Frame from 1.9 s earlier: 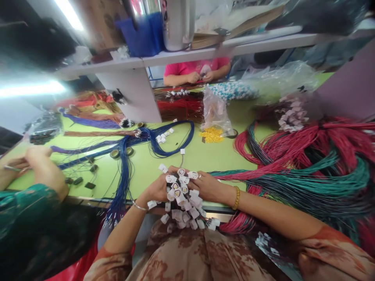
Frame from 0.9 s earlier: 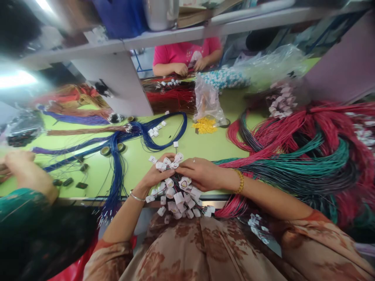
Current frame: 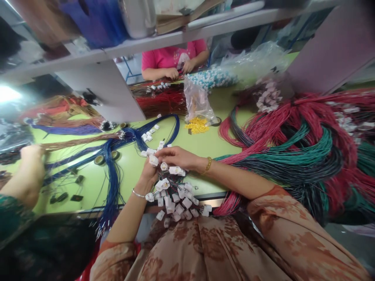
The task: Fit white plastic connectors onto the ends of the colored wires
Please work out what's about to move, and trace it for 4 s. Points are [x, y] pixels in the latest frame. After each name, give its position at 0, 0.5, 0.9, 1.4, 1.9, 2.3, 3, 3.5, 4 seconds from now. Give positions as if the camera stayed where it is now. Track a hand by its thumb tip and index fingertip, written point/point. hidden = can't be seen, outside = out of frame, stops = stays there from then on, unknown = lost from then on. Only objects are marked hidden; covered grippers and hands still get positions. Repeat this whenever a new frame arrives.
left hand: [164, 156]/[162, 155] [169, 160]/[168, 155] [171, 161]/[169, 158] [166, 158]/[164, 156] [166, 159]/[164, 157] [168, 161]/[163, 159] [169, 160]/[163, 160] [165, 158]/[162, 152] [169, 158]/[167, 155]
right hand: [162, 163]/[154, 161] [173, 187]/[166, 186] [202, 133]/[200, 134] [195, 131]/[196, 131] [175, 149]/[175, 147] [172, 154]/[169, 158] [171, 160]/[166, 156] [198, 133]/[195, 135] [196, 133]/[197, 133]

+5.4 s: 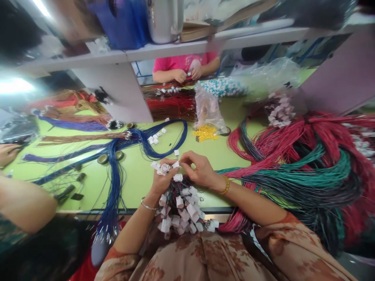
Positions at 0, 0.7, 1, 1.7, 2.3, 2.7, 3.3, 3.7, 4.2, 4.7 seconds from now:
left hand: [178, 168]/[175, 164] [178, 168]/[176, 177] [182, 169]/[173, 171] [186, 176]/[184, 169] [186, 175]/[183, 172] [186, 174]/[182, 171] [183, 171]/[181, 167] [180, 168]/[180, 163] [180, 169]/[179, 163] [175, 165]/[175, 162]
right hand: [183, 163]/[182, 165] [176, 156]/[182, 160] [177, 158]/[178, 160] [207, 141]/[207, 143] [203, 141]/[203, 143] [200, 143]/[199, 144] [189, 149]/[188, 148] [184, 159]/[182, 157] [184, 163]/[182, 166] [180, 169]/[173, 167]

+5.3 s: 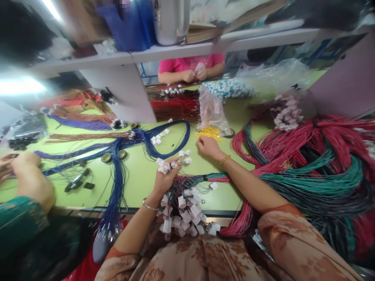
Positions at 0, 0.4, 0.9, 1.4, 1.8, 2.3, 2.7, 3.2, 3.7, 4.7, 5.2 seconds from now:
left hand: [180, 166]/[178, 160] [178, 166]/[179, 156] [180, 166]/[176, 163] [181, 169]/[178, 166] [176, 170]/[176, 169] [179, 166]/[172, 155] [173, 160]/[174, 160] [176, 161]/[175, 160] [171, 157]/[174, 166] [173, 158]/[171, 167] [175, 158]/[173, 159]
right hand: [198, 144]/[197, 146] [191, 149]/[191, 148] [183, 160]/[182, 161] [182, 164]/[180, 167] [179, 174]/[169, 166] [204, 141]/[201, 143] [203, 139]/[202, 141] [186, 153]/[185, 152] [182, 161]/[180, 162] [178, 173]/[168, 167] [204, 140]/[200, 142]

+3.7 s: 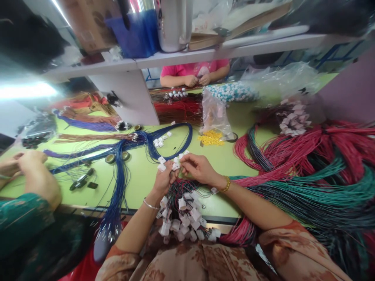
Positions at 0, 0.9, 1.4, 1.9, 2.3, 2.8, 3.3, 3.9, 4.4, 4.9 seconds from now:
red, green and black wire bundle with white connectors: [185, 209] [185, 210] [185, 210] [185, 210] [185, 211] [185, 210] [186, 210] [186, 209] [185, 210] [188, 231]
left hand: [172, 160]/[175, 169] [175, 161]/[172, 171] [176, 161]/[174, 162] [171, 160]/[172, 159] [174, 163]/[177, 163] [178, 165]/[180, 164] [179, 167]/[183, 164] [178, 166]/[181, 165] [180, 167]/[179, 162] [187, 218]/[195, 192]
right hand: [183, 164]/[181, 166] [179, 176]/[169, 170] [206, 144]/[202, 145] [209, 144]/[207, 146] [193, 150]/[194, 148] [186, 157]/[185, 156] [185, 163]/[180, 167] [184, 167]/[177, 164] [183, 167]/[177, 156] [256, 172]/[252, 168]

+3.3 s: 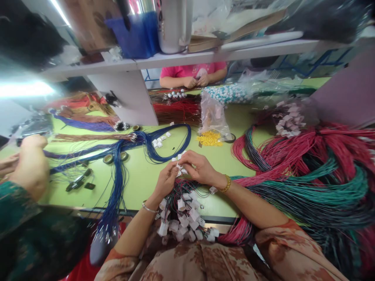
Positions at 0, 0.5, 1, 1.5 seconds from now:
red, green and black wire bundle with white connectors: [185, 210] [185, 209] [184, 210] [187, 231]
left hand: [177, 167]/[182, 164] [177, 166]/[180, 165] [178, 167]/[178, 162] [186, 218]/[194, 192]
right hand: [184, 163]/[179, 167] [183, 167]/[176, 164] [182, 168]/[176, 156] [253, 171]/[250, 167]

